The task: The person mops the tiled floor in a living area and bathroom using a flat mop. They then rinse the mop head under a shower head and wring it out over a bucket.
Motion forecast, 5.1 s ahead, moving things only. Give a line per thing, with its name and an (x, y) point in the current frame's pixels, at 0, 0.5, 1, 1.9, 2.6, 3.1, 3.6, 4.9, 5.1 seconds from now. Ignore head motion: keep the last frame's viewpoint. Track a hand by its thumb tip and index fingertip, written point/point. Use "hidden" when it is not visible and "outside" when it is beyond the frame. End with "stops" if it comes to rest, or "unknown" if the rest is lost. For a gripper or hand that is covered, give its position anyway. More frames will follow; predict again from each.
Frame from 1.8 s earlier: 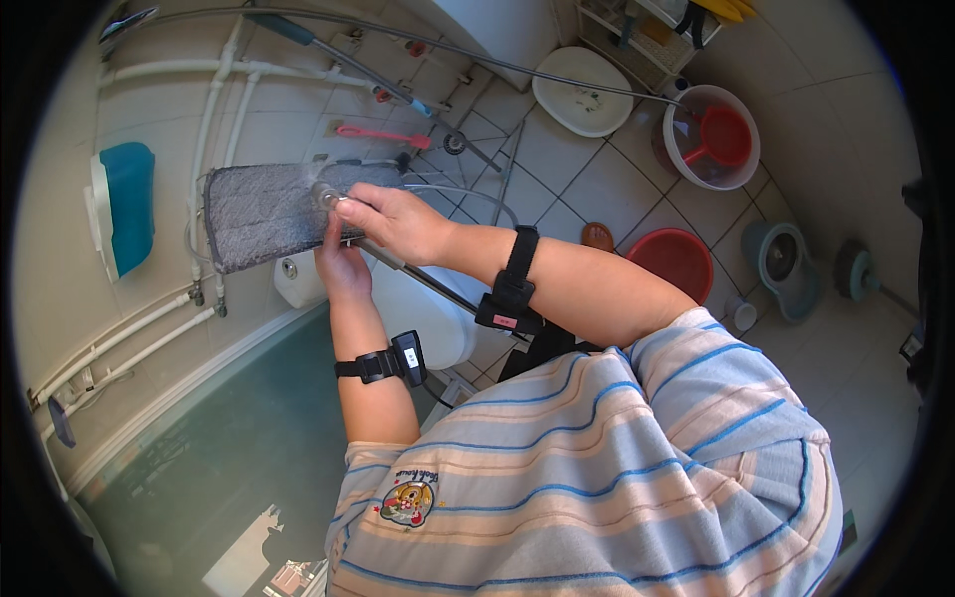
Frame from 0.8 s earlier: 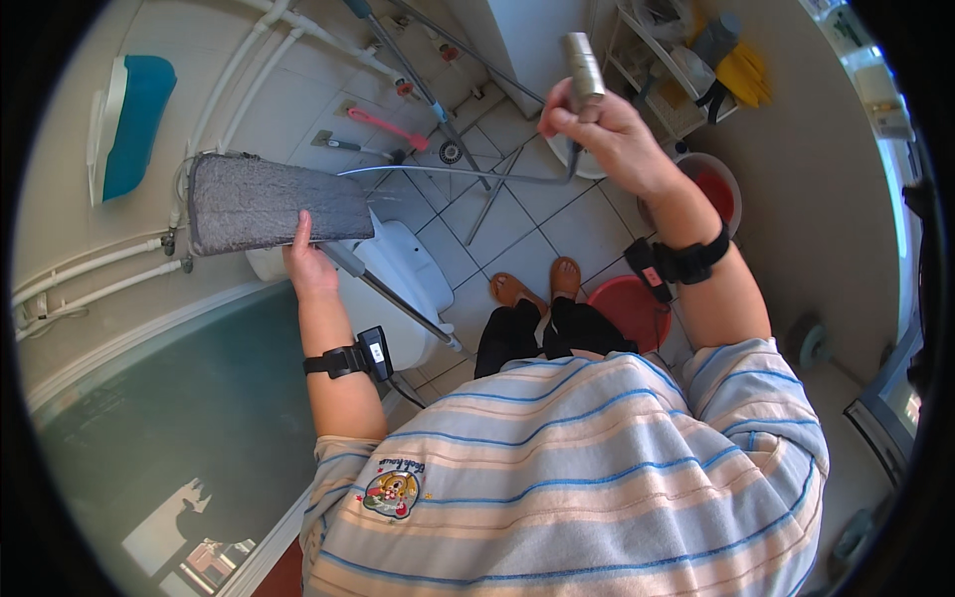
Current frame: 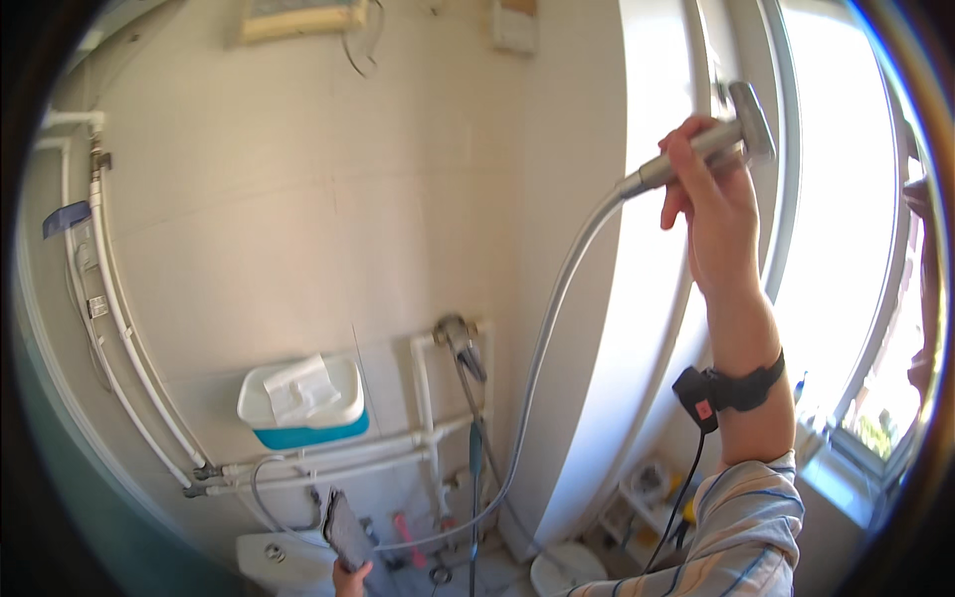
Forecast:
metal handheld spray head: (713, 140) outside outside outside hidden hidden hidden hidden hidden
flat mop with grey pad: (346, 533) (369, 503) (370, 498) (383, 517) (391, 510) (384, 518) (428, 576) outside outside
left hand: (366, 561)/(358, 553) (399, 549)/(384, 545) (406, 548)/(390, 541) (408, 551)/(387, 545) (413, 539)/(384, 533) (420, 548)/(372, 541) outside/(391, 594) unknown
right hand: (684, 140)/(676, 133) outside outside outside (494, 462)/(489, 459) outside outside outside outside

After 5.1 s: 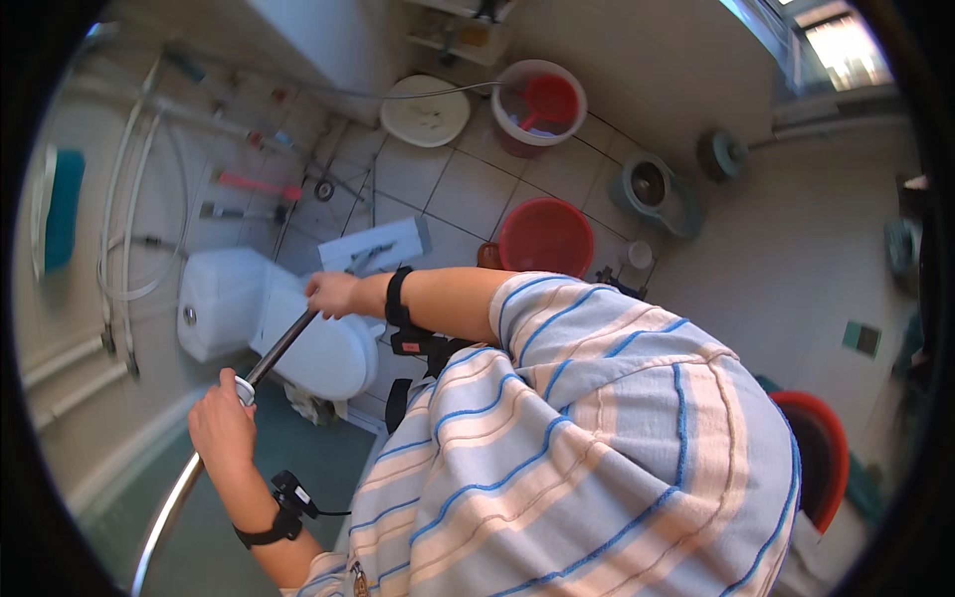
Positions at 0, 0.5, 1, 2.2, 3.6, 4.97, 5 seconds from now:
flat mop with grey pad: (284, 343) (143, 277) (519, 35) (811, 224) (734, 188) hidden hidden
left hand: (245, 410)/(228, 382) (311, 274)/(308, 250) (340, 303)/(360, 281) (428, 313)/(435, 289) (400, 374)/(390, 358) (375, 409)/(370, 406) (378, 409)/(373, 406)
right hand: (309, 309)/(308, 301) (216, 328)/(213, 291) (476, 80)/(495, 115) (862, 212)/(853, 229) (820, 175)/(817, 178) (253, 109)/(256, 102) (246, 104)/(250, 94)

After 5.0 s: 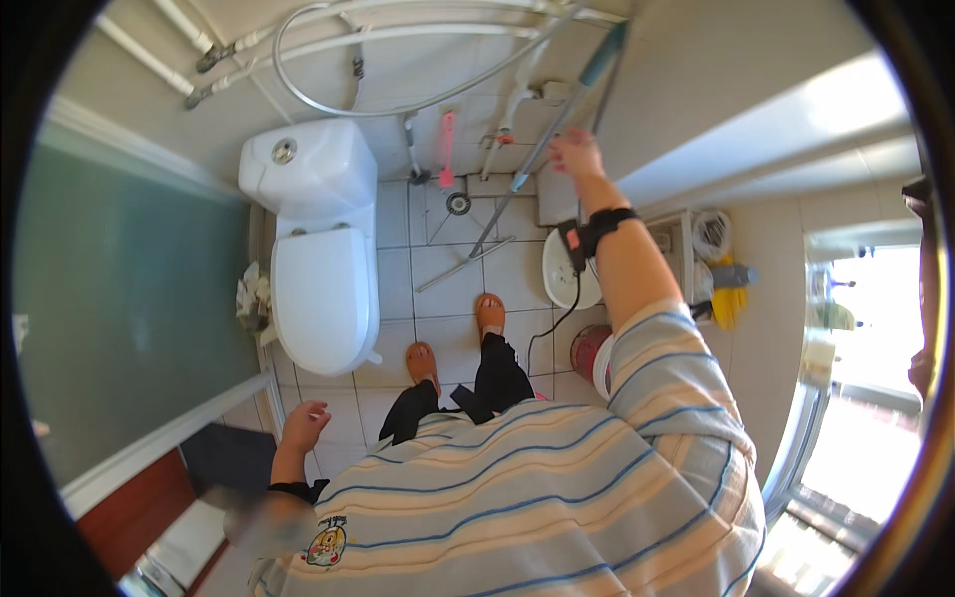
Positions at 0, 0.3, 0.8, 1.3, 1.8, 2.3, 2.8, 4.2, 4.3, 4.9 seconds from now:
floor squeegee with teal grip: (540, 146) (545, 142) (488, 214) (389, 388) (363, 442) (443, 387) (547, 342) (505, 200) (533, 189) (470, 187)
left hand: (328, 419)/(324, 409) (390, 448)/(384, 440) (420, 415)/(413, 404) (400, 392)/(388, 387) (364, 444)/(355, 448) (442, 380)/(436, 385) (535, 344)/(528, 347) (499, 212)/(493, 212) (523, 204)/(516, 205) (466, 205)/(458, 204)
right hand: (558, 143)/(566, 137) (560, 96)/(565, 94) (481, 195)/(494, 199) (334, 443)/(345, 435) (354, 473)/(349, 468) (480, 409)/(474, 403) (609, 363)/(604, 351) (558, 164)/(551, 162) (581, 160)/(577, 157) (493, 151)/(493, 149)

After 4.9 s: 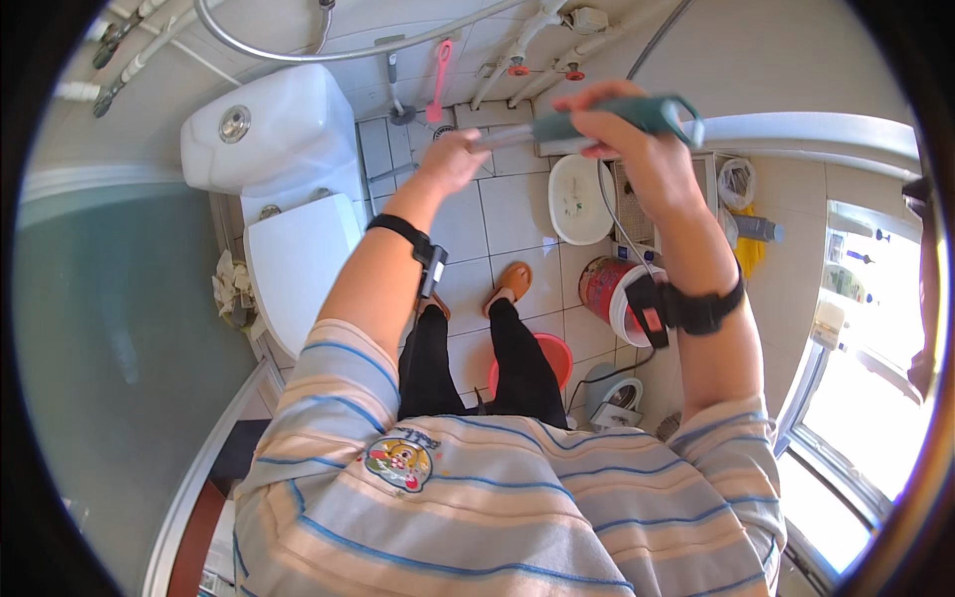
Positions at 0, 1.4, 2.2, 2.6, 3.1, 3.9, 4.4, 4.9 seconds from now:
floor squeegee with teal grip: (500, 137) (463, 223) (460, 229) (461, 227) (437, 221) (388, 224) (406, 221) (386, 228)
red plastic water scoop: (648, 310) (648, 310) (652, 312) (663, 314) (652, 325) (636, 306) (635, 363) (586, 345)
left hand: (489, 157)/(477, 154) (459, 196)/(453, 213) (457, 208)/(451, 227) (455, 207)/(447, 223) (426, 193)/(419, 211) (364, 201)/(363, 218) (387, 196)/(385, 212) (357, 214)/(356, 230)
right hand: (588, 116)/(580, 109) (607, 316)/(608, 316) (632, 282)/(626, 281) (633, 316)/(635, 319) (625, 338)/(629, 345) (626, 324)/(622, 326) (614, 388)/(608, 383) (568, 358)/(568, 360)

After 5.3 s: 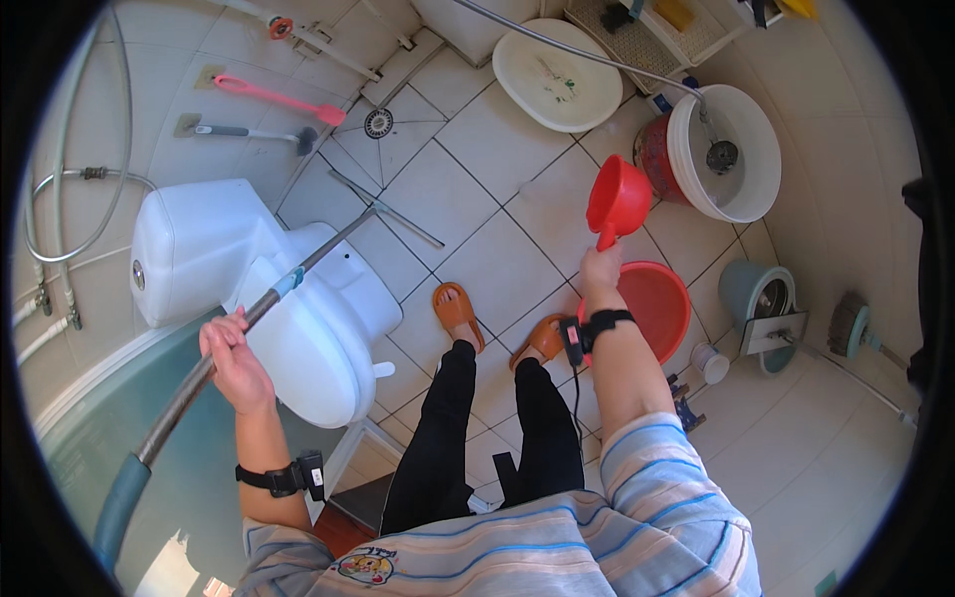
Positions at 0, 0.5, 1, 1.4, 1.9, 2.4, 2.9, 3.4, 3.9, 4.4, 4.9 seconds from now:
floor squeegee with teal grip: (257, 310) (226, 204) (208, 262) (258, 218) (265, 243) (161, 289) (151, 296) (147, 312) (184, 306) (266, 252) (220, 267)
red plastic water scoop: (619, 200) (720, 209) (741, 171) (720, 167) (748, 157) (598, 218) (369, 224) (344, 157) (459, 32) (739, 194) (705, 174)
left hand: (206, 329)/(223, 344) (157, 216)/(180, 231) (139, 263)/(167, 284) (190, 199)/(217, 231) (184, 243)/(215, 277) (165, 254)/(188, 276) (164, 257)/(180, 280) (154, 270)/(172, 291) (197, 262)/(212, 290) (226, 237)/(239, 263) (241, 225)/(254, 256)
right hand: (595, 248)/(613, 245) (701, 281)/(715, 268) (737, 210)/(745, 209) (722, 194)/(724, 200) (748, 206)/(739, 202) (618, 291)/(607, 293) (387, 241)/(390, 254) (372, 196)/(379, 192) (516, 136)/(517, 82) (734, 231)/(747, 230) (711, 194)/(709, 199)

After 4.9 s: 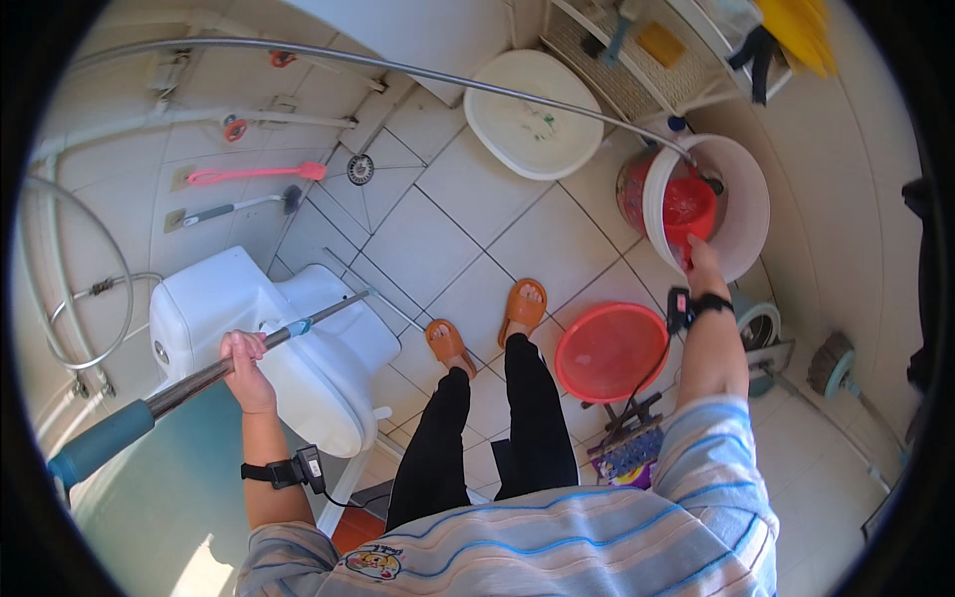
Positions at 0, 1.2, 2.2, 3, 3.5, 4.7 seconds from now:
floor squeegee with teal grip: (224, 367) (252, 445) (197, 374) (180, 359) (186, 382) (274, 323)
red plastic water scoop: (686, 209) (189, 304) (323, 245) (688, 192) (702, 226) (286, 388)
left hand: (233, 334)/(247, 354) (253, 424)/(261, 435) (191, 344)/(208, 346) (173, 327)/(199, 338) (174, 350)/(204, 364) (178, 396)/(191, 403)
right hand: (690, 234)/(688, 239) (285, 265)/(290, 268) (399, 260)/(410, 235) (660, 267)/(686, 253) (710, 244)/(701, 244) (348, 233)/(349, 248)

